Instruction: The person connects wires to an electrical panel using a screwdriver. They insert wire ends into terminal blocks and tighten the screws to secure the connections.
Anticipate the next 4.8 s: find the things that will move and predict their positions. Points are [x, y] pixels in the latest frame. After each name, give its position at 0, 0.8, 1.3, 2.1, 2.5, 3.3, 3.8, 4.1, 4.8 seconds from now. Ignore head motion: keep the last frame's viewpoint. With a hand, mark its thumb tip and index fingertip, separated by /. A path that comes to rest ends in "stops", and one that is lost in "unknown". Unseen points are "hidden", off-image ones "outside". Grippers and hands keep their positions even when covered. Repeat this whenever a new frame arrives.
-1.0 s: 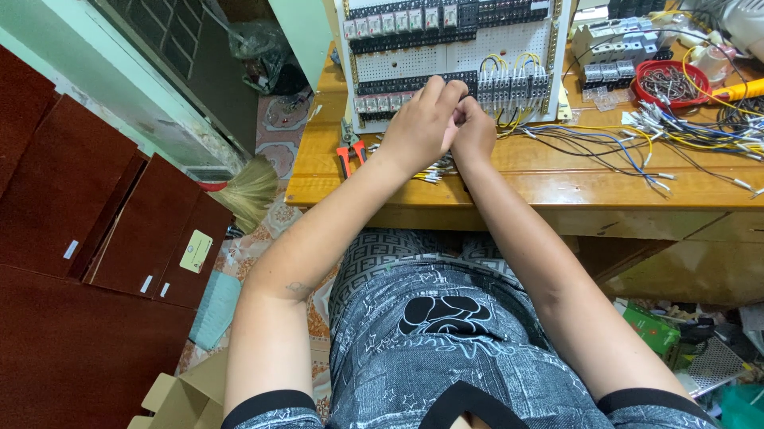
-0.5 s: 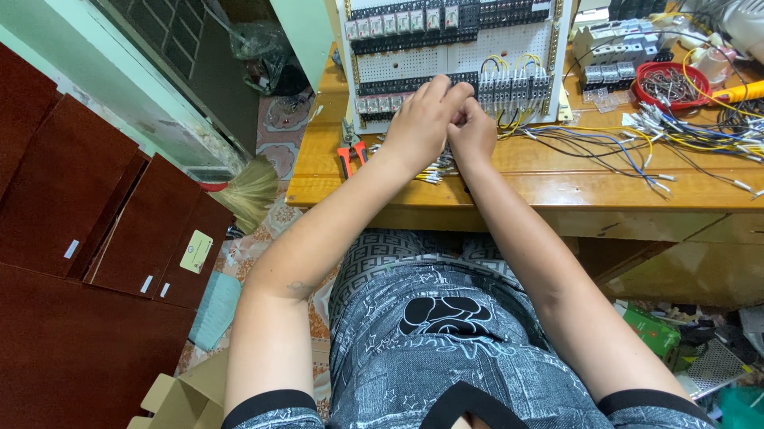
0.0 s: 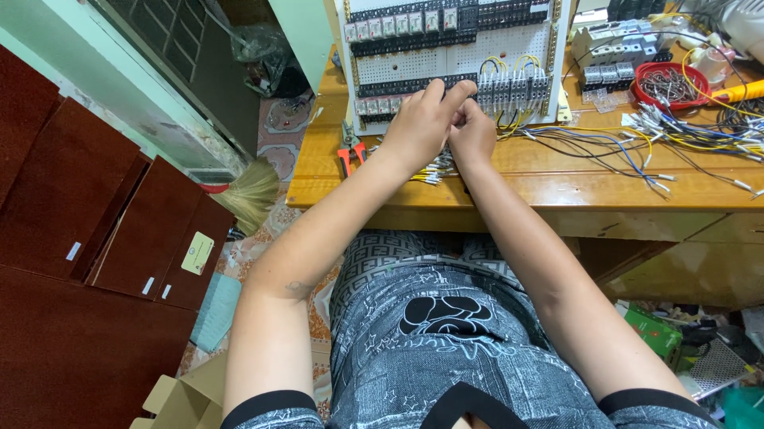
orange and blue screwdriver: hidden [399, 174] [413, 275] [415, 274] [421, 278] [403, 270] [403, 269] [403, 270] [363, 236]
left hand: [446, 116]/[471, 91] [378, 181]/[373, 171] [390, 263]/[393, 261] [392, 263]/[397, 259] [407, 290]/[401, 280] [395, 291]/[405, 275] [394, 290]/[406, 275] [394, 289]/[406, 275] [377, 238]/[383, 228]
right hand: [451, 122]/[457, 126] [446, 129]/[454, 128] [422, 132]/[433, 133] [413, 160]/[419, 156] [416, 152]/[421, 153] [427, 151]/[428, 149] [413, 177]/[417, 170] [415, 174]/[419, 168] [409, 202]/[406, 202]

